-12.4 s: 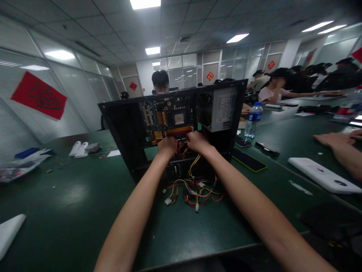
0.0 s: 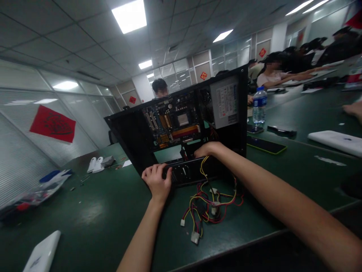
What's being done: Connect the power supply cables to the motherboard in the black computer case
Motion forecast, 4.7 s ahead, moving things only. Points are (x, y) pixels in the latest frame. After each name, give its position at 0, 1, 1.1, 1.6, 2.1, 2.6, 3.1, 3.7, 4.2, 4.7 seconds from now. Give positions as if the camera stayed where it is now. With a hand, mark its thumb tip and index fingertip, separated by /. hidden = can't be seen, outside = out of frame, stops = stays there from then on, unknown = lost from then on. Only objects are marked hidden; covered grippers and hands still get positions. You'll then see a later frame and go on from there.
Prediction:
multicolored power cable bundle with black connector: hidden (175, 148) (175, 143) (171, 139) (174, 114) (184, 112) (186, 118) (187, 119) (179, 122) (185, 143)
left hand: (169, 168)/(166, 166) (168, 168)/(166, 167) (169, 168)/(166, 167) (167, 156)/(164, 152) (172, 116)/(169, 116) (182, 123)/(177, 118) (186, 127)/(179, 118) (184, 131)/(183, 133) (181, 132)/(184, 135) (185, 146)/(186, 151)

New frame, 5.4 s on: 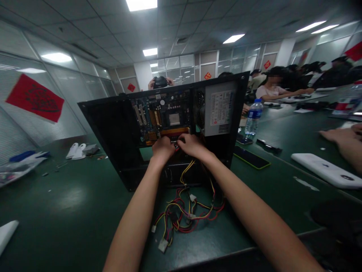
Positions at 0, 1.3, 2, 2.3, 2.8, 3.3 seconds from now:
right hand: (178, 141)/(177, 141) (179, 144)/(177, 143) (178, 142)/(177, 145) (183, 144)/(180, 148) (184, 144)/(183, 146) (184, 144)/(184, 146)

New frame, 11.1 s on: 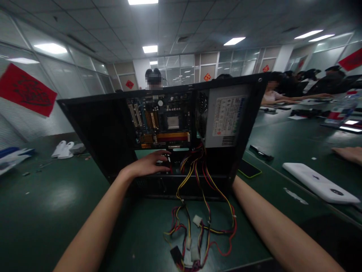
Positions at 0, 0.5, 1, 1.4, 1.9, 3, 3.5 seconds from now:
multicolored power cable bundle with black connector: (169, 159) (135, 117) (152, 127) (146, 125) (162, 118) (159, 116) (145, 129)
left hand: (170, 169)/(171, 167) (144, 116)/(145, 124) (159, 132)/(156, 137) (154, 129)/(153, 133) (148, 152)/(152, 113) (149, 136)/(161, 118) (149, 148)/(153, 112)

